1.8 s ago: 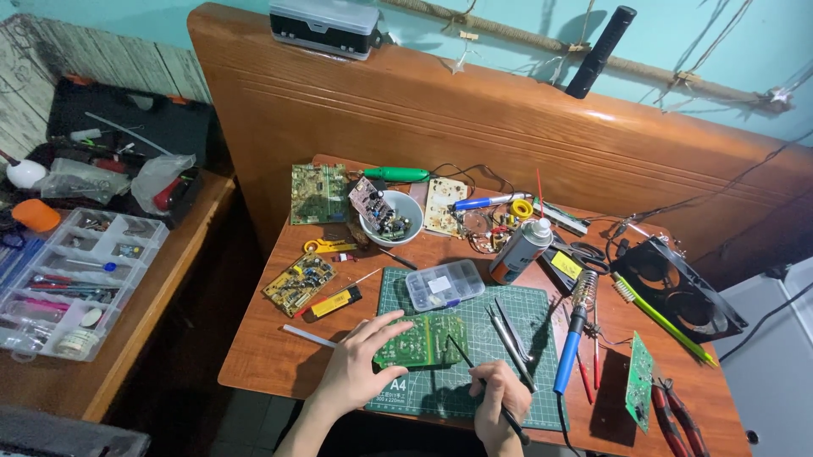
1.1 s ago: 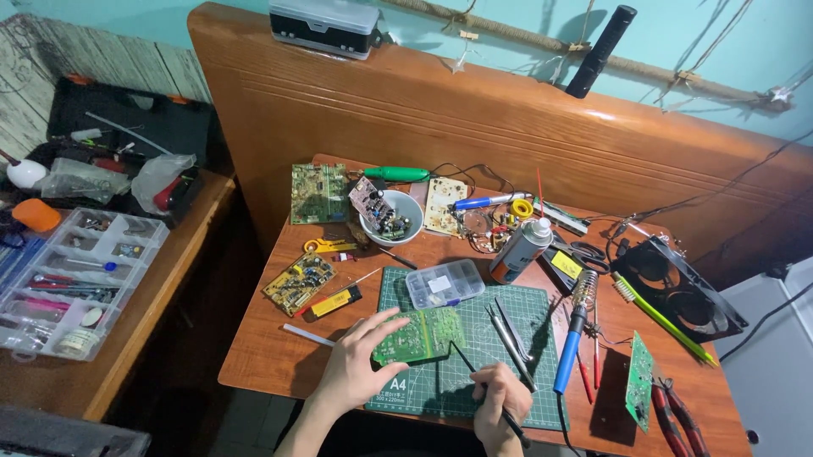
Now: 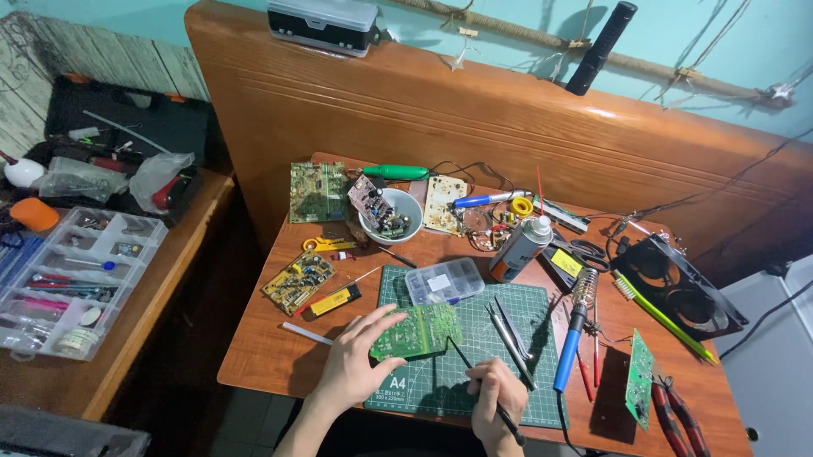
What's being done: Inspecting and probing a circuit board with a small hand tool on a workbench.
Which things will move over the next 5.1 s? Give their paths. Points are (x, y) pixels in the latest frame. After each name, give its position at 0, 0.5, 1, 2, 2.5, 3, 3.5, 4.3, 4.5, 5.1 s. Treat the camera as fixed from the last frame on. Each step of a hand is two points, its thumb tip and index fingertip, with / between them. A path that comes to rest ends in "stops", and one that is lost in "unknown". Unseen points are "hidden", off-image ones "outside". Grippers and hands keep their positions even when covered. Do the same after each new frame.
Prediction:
right hand: (494, 371)/(465, 380) (494, 372)/(465, 384) (499, 376)/(469, 387) (484, 363)/(460, 374) (486, 367)/(465, 386) (477, 363)/(462, 383) (482, 370)/(468, 396) (479, 368)/(467, 393) (475, 364)/(461, 381) (475, 363)/(460, 379)

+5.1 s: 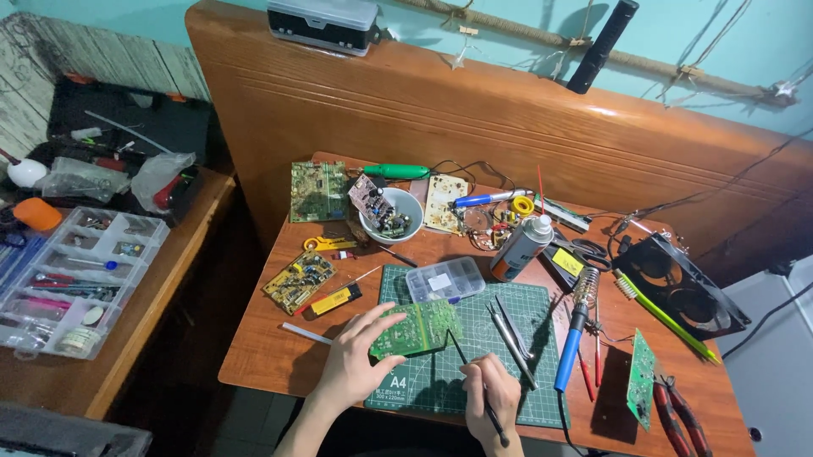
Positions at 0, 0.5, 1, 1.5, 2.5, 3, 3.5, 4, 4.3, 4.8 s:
right hand: (476, 363)/(461, 378) (477, 364)/(462, 380) (480, 364)/(463, 378) (486, 368)/(468, 395) (484, 366)/(463, 381) (487, 365)/(467, 390) (493, 368)/(471, 392) (485, 364)/(464, 381) (496, 370)/(469, 390) (487, 367)/(465, 387)

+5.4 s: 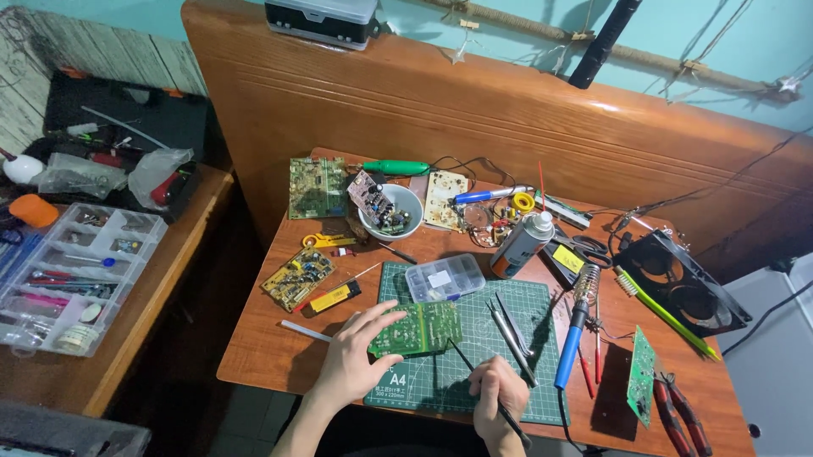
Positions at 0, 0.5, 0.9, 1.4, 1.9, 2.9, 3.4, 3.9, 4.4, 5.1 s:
right hand: (494, 369)/(469, 388) (492, 366)/(467, 388) (496, 369)/(469, 389) (499, 371)/(473, 390) (485, 364)/(463, 375) (485, 366)/(467, 385) (471, 360)/(462, 372) (472, 363)/(468, 384) (487, 366)/(469, 390) (500, 369)/(477, 396)

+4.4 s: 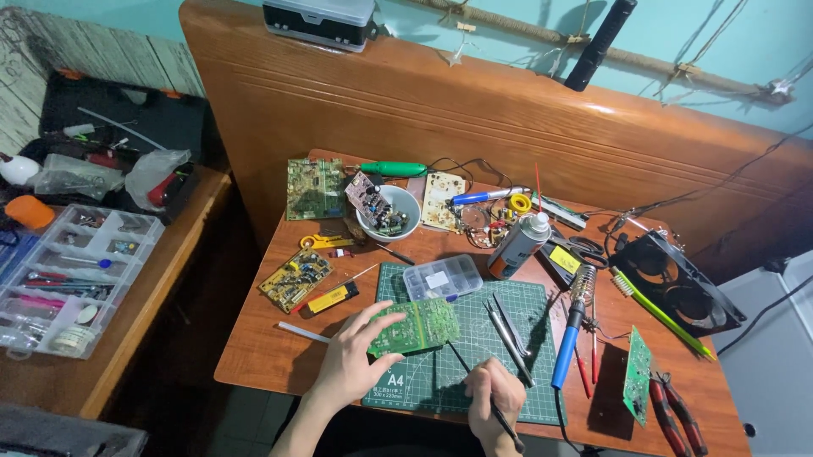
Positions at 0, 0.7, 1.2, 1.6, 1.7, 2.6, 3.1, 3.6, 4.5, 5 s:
thin black brush: (485, 396) (493, 399) (482, 385) (481, 388) (491, 398) (487, 357) (499, 366) (490, 365) (490, 369) (494, 375)
right hand: (485, 366)/(467, 391) (498, 369)/(475, 396) (476, 359)/(466, 382) (472, 359)/(471, 387) (492, 368)/(478, 400) (493, 364)/(481, 339) (493, 362)/(490, 355) (497, 374)/(483, 358) (498, 374)/(482, 366) (503, 378)/(487, 371)

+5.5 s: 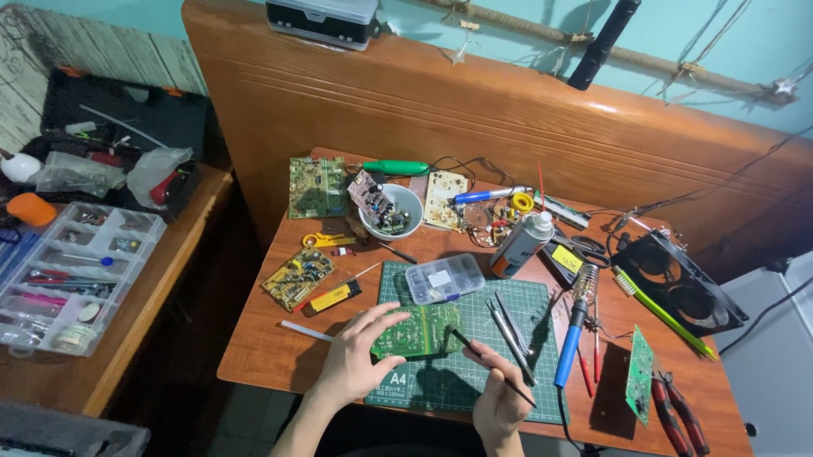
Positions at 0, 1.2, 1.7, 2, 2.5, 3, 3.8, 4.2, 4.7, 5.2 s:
thin black brush: (493, 367) (503, 379) (505, 381) (503, 373) (500, 369) (503, 371) (507, 372) (507, 368) (503, 367) (502, 385)
right hand: (496, 371)/(485, 357) (514, 377)/(493, 372) (518, 380)/(501, 377) (514, 377)/(495, 365) (495, 358)/(474, 354) (503, 362)/(481, 364) (499, 361)/(481, 353) (501, 358)/(484, 347) (495, 355)/(477, 351) (495, 355)/(474, 367)

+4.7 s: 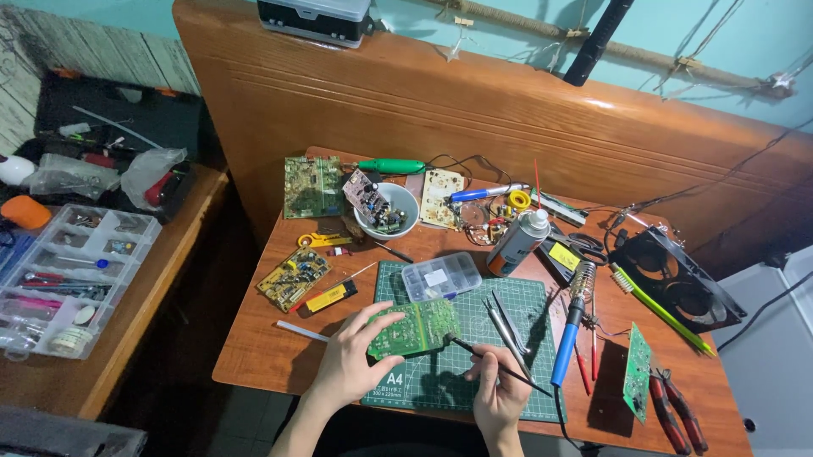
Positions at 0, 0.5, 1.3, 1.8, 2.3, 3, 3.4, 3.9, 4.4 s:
thin black brush: (499, 366) (499, 384) (498, 383) (498, 383) (498, 382) (498, 383) (497, 382) (501, 385) (495, 379)
right hand: (492, 354)/(474, 350) (492, 354)/(471, 366) (490, 355)/(470, 365) (491, 354)/(469, 365) (490, 354)/(469, 364) (490, 354)/(468, 365) (491, 354)/(470, 364) (499, 360)/(474, 365) (495, 355)/(472, 357)

